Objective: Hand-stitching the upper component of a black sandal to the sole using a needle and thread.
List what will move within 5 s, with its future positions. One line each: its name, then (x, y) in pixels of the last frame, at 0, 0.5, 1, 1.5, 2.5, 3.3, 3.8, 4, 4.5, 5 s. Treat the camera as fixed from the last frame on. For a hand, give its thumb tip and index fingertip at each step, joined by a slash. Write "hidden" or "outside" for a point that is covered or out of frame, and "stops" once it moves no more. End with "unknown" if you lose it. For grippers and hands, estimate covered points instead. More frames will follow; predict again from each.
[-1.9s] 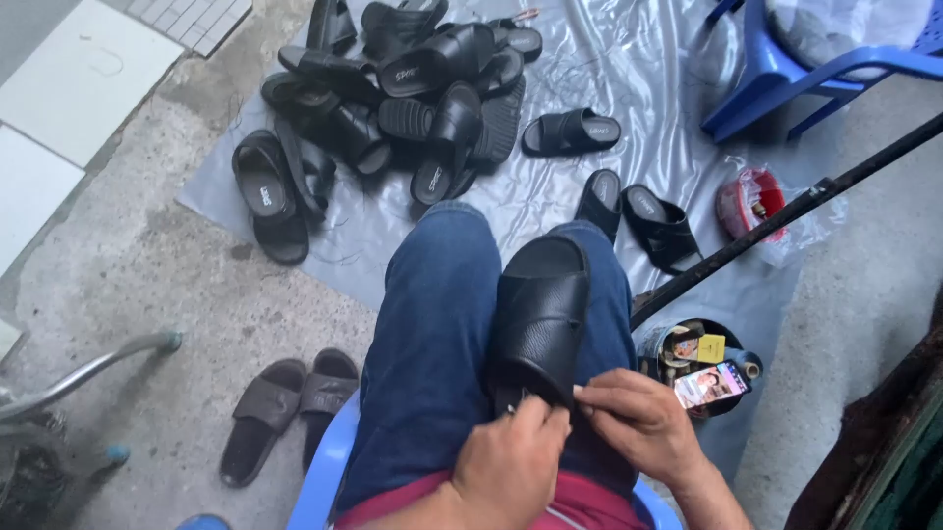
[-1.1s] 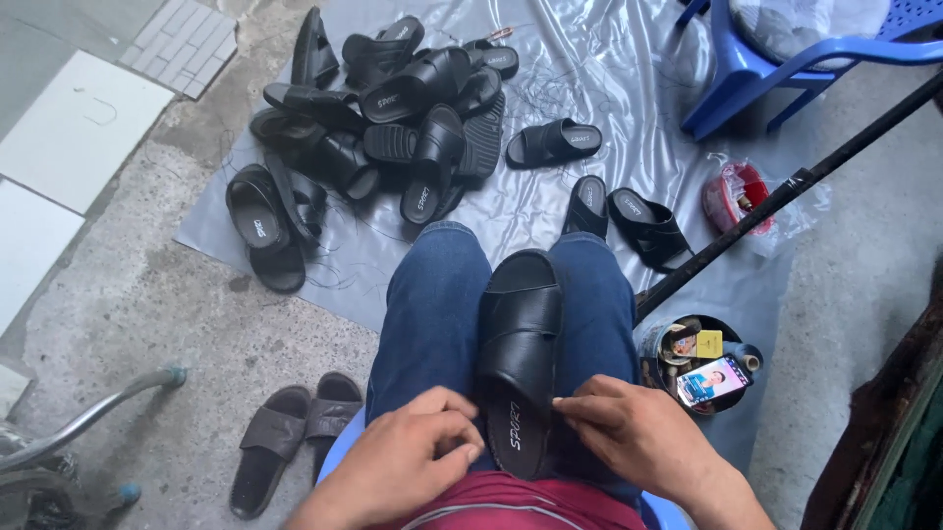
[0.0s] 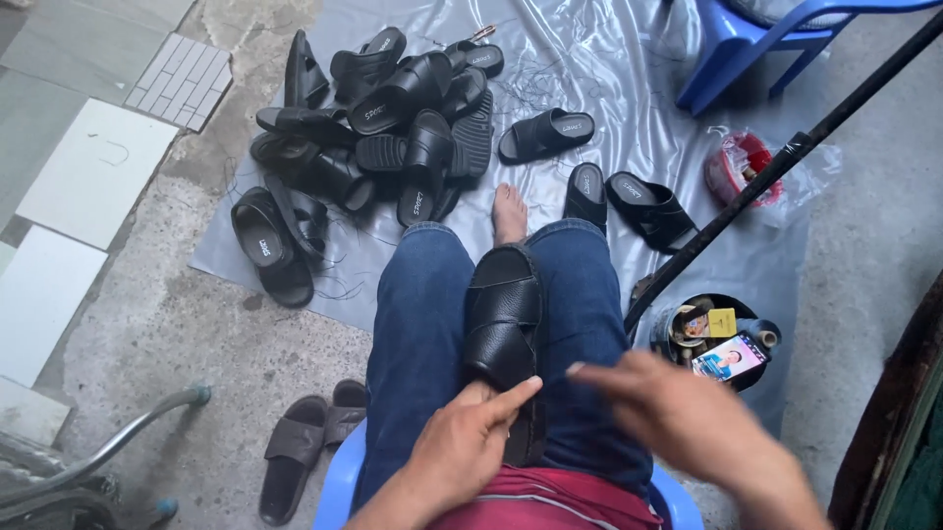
black slide sandal: (504, 350) (505, 353) (495, 356) (497, 356) (494, 361) (494, 361) (494, 360) (486, 363) (485, 356) (490, 356)
brass-handled stitching awl: (569, 406) (598, 417) (555, 436) (544, 420) (559, 416) (572, 409) (572, 413) (535, 391) (508, 395) (513, 394)
left hand: (500, 423)/(538, 380) (522, 412)/(532, 380) (511, 436)/(512, 388) (508, 438)/(515, 428) (473, 429)/(470, 390) (485, 432)/(501, 408) (358, 401)/(369, 456) (374, 410)/(372, 388) (491, 413)/(486, 413) (502, 413)/(493, 416)
right hand: (618, 408)/(570, 373) (600, 429)/(574, 375) (525, 446)/(533, 448) (531, 424)/(536, 403) (538, 417)/(538, 410) (534, 408)/(531, 401) (536, 416)/(534, 413) (548, 423)/(525, 386) (543, 416)/(505, 389) (540, 416)/(510, 390)

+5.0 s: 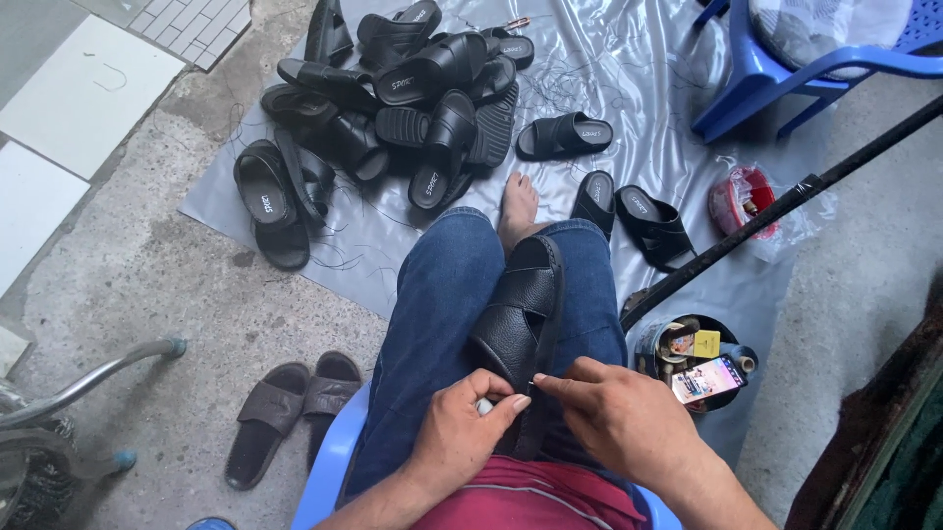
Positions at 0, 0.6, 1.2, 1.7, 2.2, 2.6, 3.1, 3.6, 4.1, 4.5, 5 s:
brass-handled stitching awl: (538, 383) hidden hidden hidden hidden (578, 394) (653, 398) (611, 392) (562, 384) (587, 400) (588, 400)
left hand: (525, 401)/(515, 402) (512, 405)/(512, 396) (490, 393)/(498, 385) (496, 399)/(488, 391) (542, 400)/(547, 390) (534, 418)/(537, 407) (532, 420)/(540, 413) (519, 428)/(523, 415) (474, 478)/(481, 487) (512, 418)/(501, 379) (475, 419)/(490, 402)
right hand: (565, 407)/(535, 378) (556, 400)/(554, 400) (548, 399)/(538, 382) (586, 416)/(542, 377) (608, 418)/(573, 379) (567, 395)/(588, 409) (650, 410)/(643, 401) (623, 384)/(619, 352) (543, 384)/(537, 375) (553, 392)/(548, 385) (552, 395)/(548, 387)

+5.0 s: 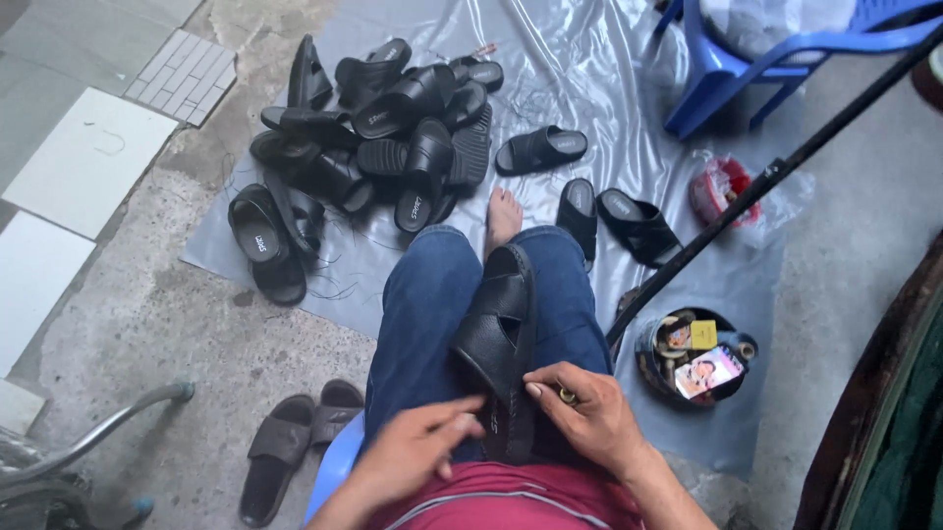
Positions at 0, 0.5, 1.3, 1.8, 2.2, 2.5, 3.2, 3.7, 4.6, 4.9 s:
black slide sandal: (498, 350) (496, 353) (500, 345) (501, 348) (499, 342) (491, 337) (505, 335) (532, 345) (533, 348) (519, 343)
brass-handled stitching awl: (566, 393) (559, 423) (525, 379) (524, 381) hidden hidden hidden hidden hidden hidden
left hand: (461, 423)/(476, 406) (454, 410)/(450, 375) (504, 397)/(503, 398) (505, 398)/(503, 401) (516, 402)/(517, 404) (513, 407)/(512, 409) (557, 425)/(542, 393) (525, 391)/(528, 371) (524, 392)/(530, 375) (502, 423)/(510, 405)
right hand: (531, 391)/(527, 385) (538, 440)/(532, 410) (561, 393)/(521, 374) (561, 396)/(520, 374) (548, 399)/(527, 375) (549, 396)/(518, 379) (561, 386)/(551, 376) (586, 376)/(579, 373) (584, 381)/(576, 375) (564, 387)/(550, 373)

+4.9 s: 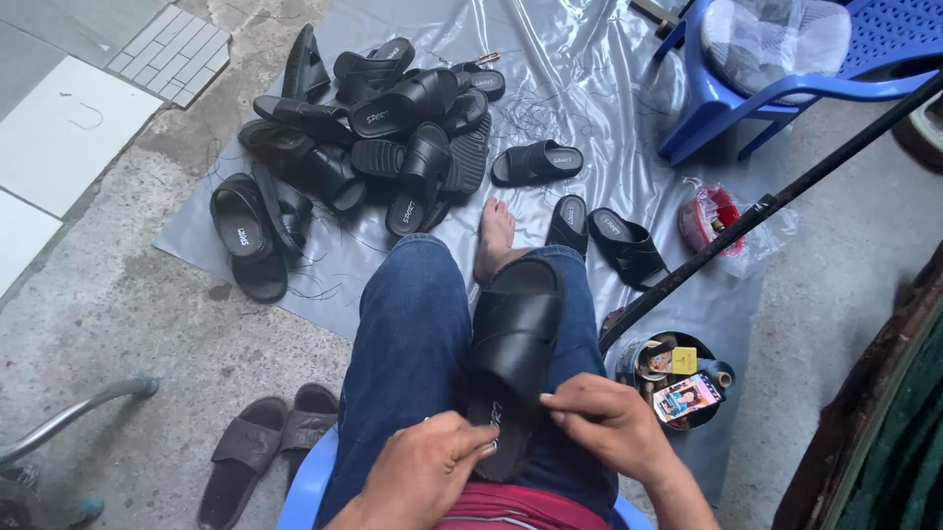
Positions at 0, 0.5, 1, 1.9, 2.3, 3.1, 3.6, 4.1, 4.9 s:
brass-handled stitching awl: hidden hidden hidden hidden (577, 456) (570, 432) (571, 428) stops
left hand: (489, 450)/(498, 430) (463, 429)/(469, 432) (483, 416)/(473, 406) (489, 437)/(506, 395) (519, 429)/(522, 415) (509, 442)/(510, 434) (498, 456)/(501, 446) (454, 454)/(469, 468) (477, 426)/(464, 448)
right hand: (554, 415)/(541, 400) (537, 416)/(520, 404) (534, 415)/(519, 402) (595, 450)/(554, 405) (551, 474)/(535, 405) (550, 436)/(544, 438) (686, 399)/(678, 362) (538, 418)/(536, 416) (532, 415)/(531, 413)

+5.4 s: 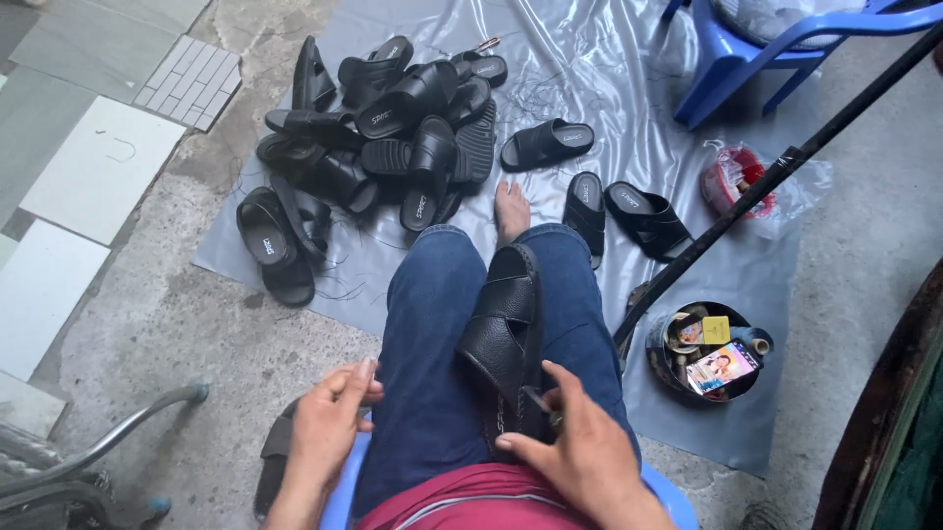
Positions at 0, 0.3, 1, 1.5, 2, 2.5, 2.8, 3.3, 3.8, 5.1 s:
black slide sandal: (504, 350) (519, 356) (534, 358) (514, 353) (509, 340) (509, 332) (510, 334) (511, 334) (520, 332) (508, 339)
brass-handled stitching awl: (553, 415) (594, 420) (609, 414) (575, 424) (581, 377) (541, 369) (539, 369) (539, 371) hidden hidden
left hand: (368, 367)/(386, 380) (390, 380)/(404, 388) (497, 424)/(502, 377) (384, 409)/(389, 395) (520, 413)/(508, 401) (520, 392)/(517, 396) (521, 394)/(518, 398) (531, 396)/(519, 403) (509, 407)/(511, 403) (499, 399)/(487, 400)
right hand: (506, 441)/(548, 366) (550, 423)/(564, 372) (587, 418)/(573, 391) (527, 434)/(558, 374) (592, 398)/(565, 366) (570, 380)/(536, 362) (572, 380)/(534, 365) (561, 388)/(536, 367) (549, 375)/(563, 377) (593, 385)/(550, 362)

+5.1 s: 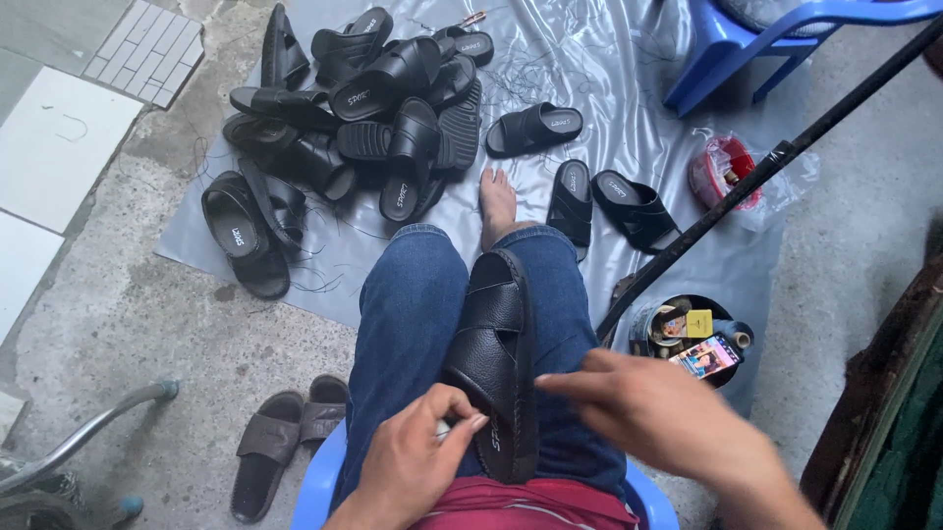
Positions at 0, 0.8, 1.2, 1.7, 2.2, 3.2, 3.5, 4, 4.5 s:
black slide sandal: (494, 362) (523, 348) (522, 353) (494, 369) (476, 380) (486, 379) (482, 375) (473, 381) (473, 381)
brass-handled stitching awl: hidden (560, 416) (571, 412) (565, 415) (567, 411) (572, 404) (567, 404) (609, 410) (498, 449)
left hand: (482, 422)/(469, 422) (506, 414)/(512, 399) (506, 419)/(513, 399) (504, 425)/(509, 416) (490, 438)/(493, 421) (477, 432)/(475, 412) (468, 418)/(477, 436) (253, 410)/(228, 375) (387, 479)/(416, 353)
right hand: (583, 412)/(537, 385) (539, 410)/(535, 416) (535, 405)/(558, 436) (533, 426)/(536, 434) (940, 300)/(935, 259) (534, 403)/(525, 400) (529, 396)/(520, 388) (566, 397)/(575, 366) (447, 441)/(454, 430)

